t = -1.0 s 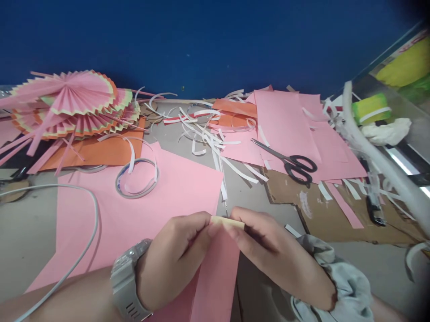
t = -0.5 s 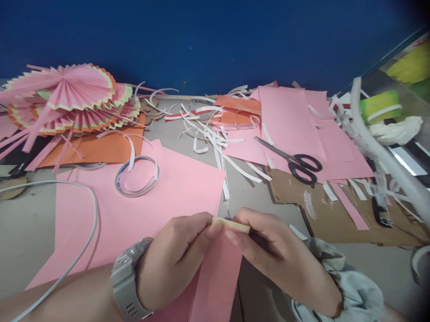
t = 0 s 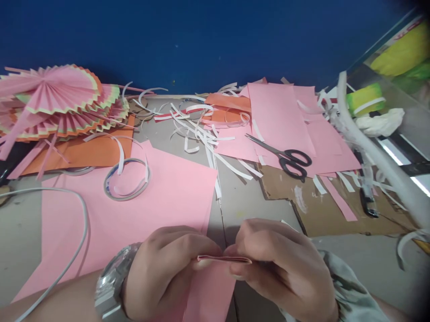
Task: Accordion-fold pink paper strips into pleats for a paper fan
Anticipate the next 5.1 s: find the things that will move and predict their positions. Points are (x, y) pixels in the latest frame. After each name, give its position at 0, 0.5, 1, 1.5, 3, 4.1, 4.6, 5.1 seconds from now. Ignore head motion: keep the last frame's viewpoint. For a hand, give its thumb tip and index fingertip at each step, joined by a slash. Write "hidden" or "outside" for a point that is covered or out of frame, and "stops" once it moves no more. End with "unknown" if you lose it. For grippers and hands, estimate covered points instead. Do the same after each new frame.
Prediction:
folded pink paper strip with yellow edges: (214, 291) (211, 290) (210, 275) (205, 271) (200, 270) (196, 266) (194, 260) (210, 238)
left hand: (203, 257)/(219, 258) (205, 246)/(216, 248) (207, 227)/(214, 235) (205, 214)/(198, 236) (194, 208)/(195, 225) (183, 194)/(188, 208) (178, 189)/(182, 201) (206, 213)/(205, 228)
right hand: (231, 264)/(237, 270) (230, 256)/(242, 267) (225, 223)/(234, 239) (225, 211)/(232, 230) (203, 228)/(214, 244) (196, 236)/(214, 252) (196, 235)/(218, 257) (214, 210)/(224, 234)

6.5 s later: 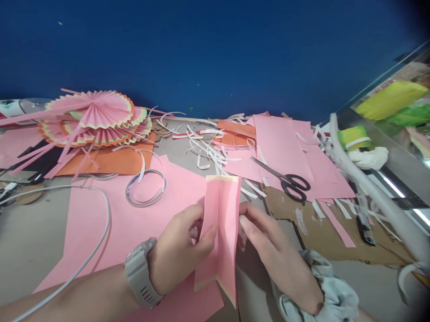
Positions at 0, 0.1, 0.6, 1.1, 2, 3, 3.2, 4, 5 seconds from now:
folded pink paper strip with yellow edges: (220, 234) (219, 237) (223, 245) (218, 257) (215, 271) (212, 281) (211, 281) (216, 268) (211, 276)
left hand: (213, 225)/(215, 229) (215, 228)/(218, 217) (222, 227)/(226, 225) (221, 230)/(225, 238) (226, 277)/(226, 284) (233, 234)/(257, 304) (236, 244)/(251, 303) (217, 245)/(230, 266) (217, 252)/(230, 278)
right hand: (236, 217)/(236, 229) (230, 229)/(233, 234) (228, 223)/(235, 241) (222, 235)/(229, 251) (234, 219)/(245, 242) (231, 224)/(232, 237) (236, 218)/(234, 233) (234, 215)/(235, 232) (226, 230)/(224, 236)

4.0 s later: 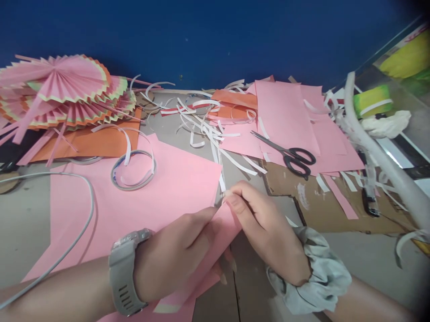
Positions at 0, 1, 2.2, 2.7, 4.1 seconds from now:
folded pink paper strip with yellow edges: (210, 248) (205, 255) (215, 237) (213, 228) (210, 228)
left hand: (212, 225)/(225, 244) (212, 232)/(225, 256) (221, 225)/(230, 252) (217, 208)/(226, 251) (216, 203)/(223, 248)
right hand: (230, 193)/(231, 210) (221, 209)/(219, 215) (227, 197)/(224, 196) (232, 196)/(222, 206) (232, 188)/(246, 212)

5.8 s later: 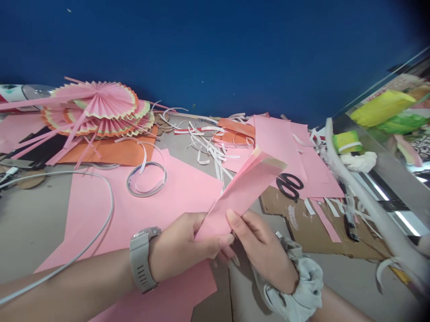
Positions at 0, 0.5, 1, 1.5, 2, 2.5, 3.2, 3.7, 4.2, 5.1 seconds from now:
folded pink paper strip with yellow edges: (232, 203) (230, 202) (238, 198) (245, 201) (232, 219) (221, 220) (226, 232) (225, 228) (221, 235) (217, 235)
left hand: (233, 232)/(233, 241) (232, 236)/(229, 245) (229, 231)/(227, 226) (223, 222)/(234, 237) (219, 214)/(235, 264) (224, 225)/(230, 252) (227, 225)/(238, 264) (230, 227)/(237, 251) (235, 243)/(234, 273) (225, 231)/(223, 259)
right hand: (226, 214)/(229, 240) (229, 208)/(240, 233) (232, 207)/(243, 232) (236, 211)/(243, 234) (230, 219)/(235, 243) (227, 214)/(228, 235) (230, 217)/(232, 237) (235, 212)/(237, 231) (224, 225)/(224, 239) (232, 212)/(233, 232)

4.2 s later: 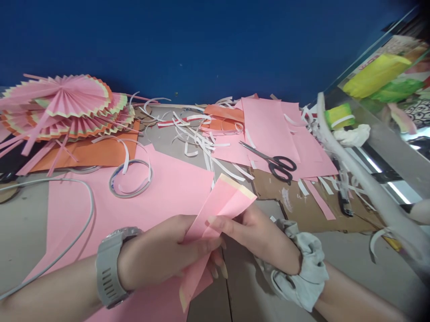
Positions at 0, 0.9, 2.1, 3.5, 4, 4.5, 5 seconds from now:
folded pink paper strip with yellow edges: (210, 229) (206, 229) (194, 247) (187, 258) (186, 262) (188, 268) (191, 260)
left hand: (224, 235)/(225, 266) (214, 224)/(215, 253) (214, 217)/(218, 249) (210, 217)/(215, 246) (211, 218)/(217, 246) (209, 215)/(212, 231) (215, 216)/(223, 238)
right hand: (211, 218)/(213, 232) (219, 203)/(222, 224) (218, 201)/(231, 219) (216, 215)/(225, 233) (214, 217)/(226, 234) (211, 219)/(229, 235) (216, 209)/(228, 230)

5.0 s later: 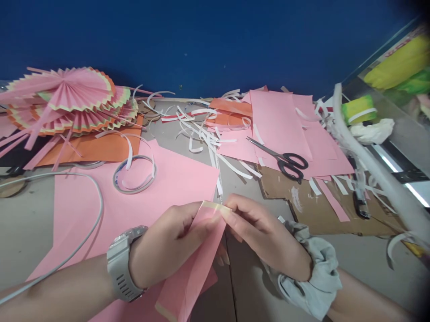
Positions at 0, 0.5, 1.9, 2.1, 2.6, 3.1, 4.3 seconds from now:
folded pink paper strip with yellow edges: (195, 259) (198, 241) (204, 227) (204, 227) (205, 227) (205, 224) (204, 255)
left hand: (221, 216)/(229, 238) (220, 218)/(219, 245) (220, 238)/(211, 246) (220, 237)/(212, 249) (216, 232)/(212, 257) (219, 229)/(215, 253) (221, 223)/(234, 243)
right hand: (221, 208)/(234, 230) (231, 195)/(241, 218) (240, 184)/(249, 207) (239, 184)/(248, 206) (235, 189)/(240, 208) (216, 205)/(230, 224) (214, 225)/(215, 245)

